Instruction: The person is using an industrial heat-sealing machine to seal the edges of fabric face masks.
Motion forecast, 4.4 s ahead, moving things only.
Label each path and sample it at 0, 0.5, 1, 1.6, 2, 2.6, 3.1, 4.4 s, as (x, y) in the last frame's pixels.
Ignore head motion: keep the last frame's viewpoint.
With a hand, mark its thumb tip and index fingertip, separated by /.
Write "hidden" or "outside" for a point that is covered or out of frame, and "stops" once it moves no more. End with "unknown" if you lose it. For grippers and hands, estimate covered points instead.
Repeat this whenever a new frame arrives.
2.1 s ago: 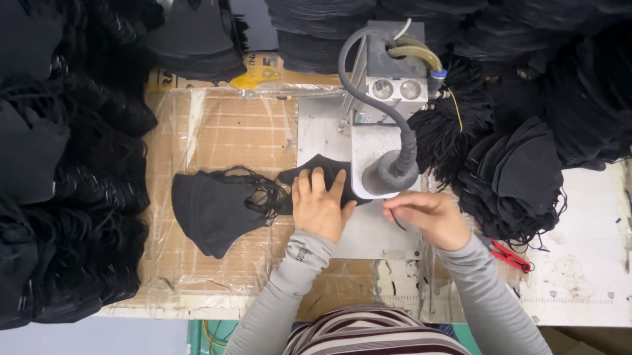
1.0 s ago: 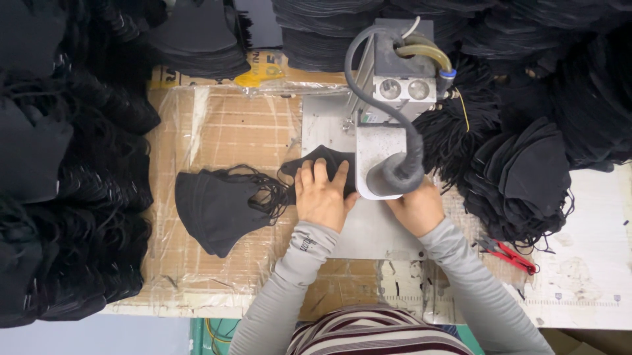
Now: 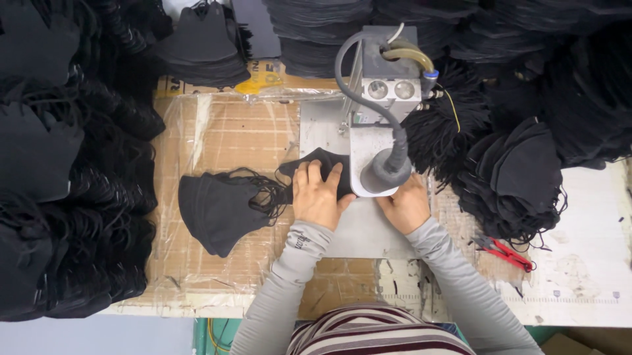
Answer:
black fabric face mask: (326, 174) (322, 187) (230, 200) (220, 206) stops
black fabric face mask: (530, 168) (530, 168) (526, 159) (532, 149) (404, 236) (345, 212) (335, 205) (334, 200)
left hand: (351, 198)/(339, 163) (328, 201)/(331, 172) (232, 215)/(216, 190) (264, 223)/(254, 208) (369, 253)/(372, 242) (359, 229)/(345, 218) (355, 225)/(349, 195) (360, 226)/(349, 190)
right hand: (378, 193)/(380, 184) (495, 270)/(496, 262) (511, 196)/(529, 170) (545, 187)/(554, 186) (428, 248)/(434, 238) (421, 114)/(419, 111) (397, 200)/(395, 193) (378, 194)/(380, 184)

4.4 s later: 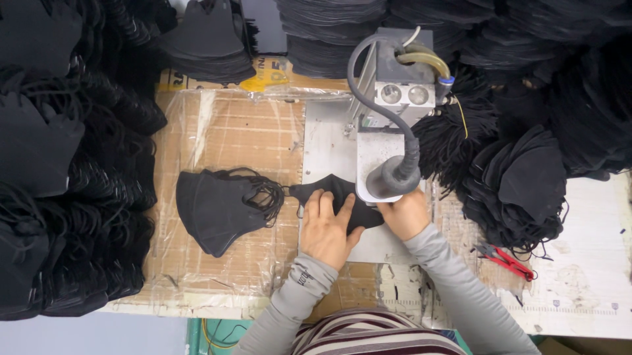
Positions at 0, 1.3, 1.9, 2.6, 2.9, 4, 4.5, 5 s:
black fabric face mask: (336, 203) (329, 177) (321, 207) (221, 211) stops
black fabric face mask: (534, 175) (534, 175) (529, 179) (422, 233) (382, 224) (339, 207) (337, 204) (333, 200)
left hand: (361, 230)/(351, 193) (351, 203)/(340, 168) (309, 219)/(310, 190) (384, 272)/(373, 239) (347, 255)/(356, 240) (357, 227)/(357, 197) (355, 225)/(355, 195) (357, 221)/(350, 189)
right hand: (379, 197)/(382, 188) (379, 195)/(380, 181) (512, 204)/(540, 179) (443, 253)/(459, 237) (432, 208)/(431, 198) (386, 199)/(389, 189) (374, 198)/(379, 181) (389, 204)/(388, 193)

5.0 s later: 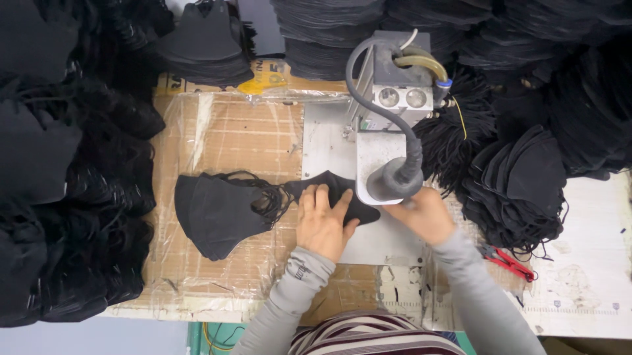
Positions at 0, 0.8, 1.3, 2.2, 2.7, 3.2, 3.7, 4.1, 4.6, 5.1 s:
black fabric face mask: (332, 200) (328, 178) (327, 176) (217, 202) (219, 213) stops
black fabric face mask: (536, 174) (536, 174) (536, 174) (530, 161) (401, 243) (343, 218) (339, 210) (335, 204) (331, 196) (331, 180)
black elastic ear loop: hidden hidden hidden (417, 198) (417, 198) (396, 201) (375, 204) (382, 205) (391, 207) (380, 211)
left hand: (355, 221)/(349, 189) (350, 200)/(342, 168) (351, 200)/(340, 165) (234, 226)/(212, 204) (374, 263)/(374, 251) (363, 242)/(350, 217) (362, 231)/(355, 196) (359, 225)/(351, 190) (355, 219)/(347, 183) (353, 201)/(341, 166)
right hand: (388, 204)/(387, 193) (375, 193)/(376, 181) (379, 194)/(384, 181) (532, 194)/(539, 186) (429, 253)/(435, 247) (398, 171)/(402, 163) (391, 204)/(390, 193) (371, 195)/(375, 184) (404, 214)/(398, 205) (381, 200)/(384, 186)

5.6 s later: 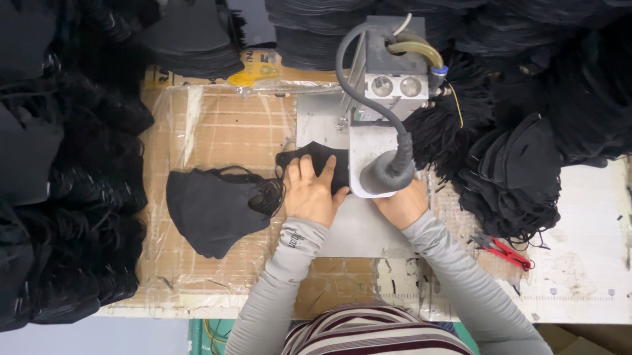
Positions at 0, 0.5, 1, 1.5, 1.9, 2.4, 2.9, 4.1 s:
black fabric face mask: (323, 170) (306, 208) (217, 200) (214, 213) stops
black fabric face mask: (533, 158) (518, 153) (538, 155) (392, 261) (395, 239) (391, 264) (363, 215) (333, 199)
black elastic ear loop: (362, 211) (347, 218) hidden hidden hidden hidden hidden hidden
left hand: (346, 192)/(332, 156) (290, 220)/(288, 189) (216, 218)/(188, 190) (387, 264)/(366, 212) (369, 241)/(353, 215) (383, 261)/(381, 250) (334, 251)/(340, 239) (353, 223)/(346, 190)
right hand: (372, 188)/(375, 176) (494, 176)/(513, 157) (544, 185)/(554, 179) (424, 262)/(422, 252) (417, 261)/(421, 255) (400, 277)/(406, 265) (410, 209)/(407, 204) (375, 187)/(376, 173)

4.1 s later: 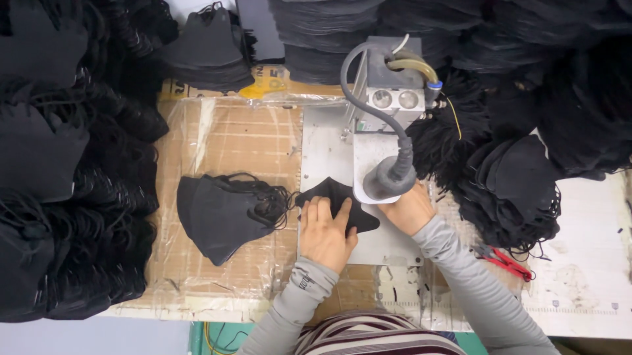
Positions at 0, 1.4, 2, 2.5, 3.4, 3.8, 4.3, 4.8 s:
black fabric face mask: (336, 207) (331, 183) (332, 179) (307, 216) (222, 212) (223, 218) stops
black fabric face mask: (524, 172) (524, 172) (524, 172) (524, 162) (583, 173) (413, 248) (362, 228) (341, 208)
left hand: (355, 230)/(348, 198) (351, 202)/(338, 172) (353, 200)/(340, 169) (297, 228)/(297, 203) (214, 228)/(185, 208) (393, 269)/(389, 250) (360, 256)/(357, 232) (359, 229)/(356, 197)
right hand: (376, 196)/(378, 182) (384, 194)/(390, 189) (383, 195)/(387, 184) (509, 190)/(526, 166) (585, 189)/(586, 189) (418, 267)/(432, 255) (415, 166)/(406, 156) (381, 199)/(384, 190)

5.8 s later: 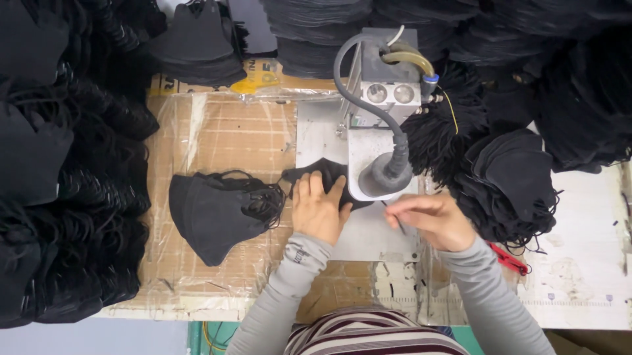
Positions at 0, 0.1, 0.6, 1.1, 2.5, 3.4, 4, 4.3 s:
black fabric face mask: (328, 186) (327, 184) (327, 176) (324, 173) (219, 218) stops
black fabric face mask: (519, 172) (519, 172) (519, 172) (519, 172) (409, 244) (341, 207) (336, 204) (332, 202)
black elastic ear loop: (396, 219) (387, 202) hidden hidden hidden hidden hidden hidden
left hand: (349, 207)/(342, 176) (349, 204)/(342, 173) (346, 198)/(340, 167) (345, 197)/(337, 165) (392, 262)/(389, 249) (351, 228)/(354, 196) (358, 225)/(352, 194) (355, 222)/(348, 192)
right hand: (404, 216)/(392, 212) (390, 209)/(383, 201) (374, 193)/(375, 180) (373, 192)/(374, 181) (409, 267)/(421, 256) (435, 126)/(437, 119) (385, 197)/(384, 186) (370, 194)/(375, 182)

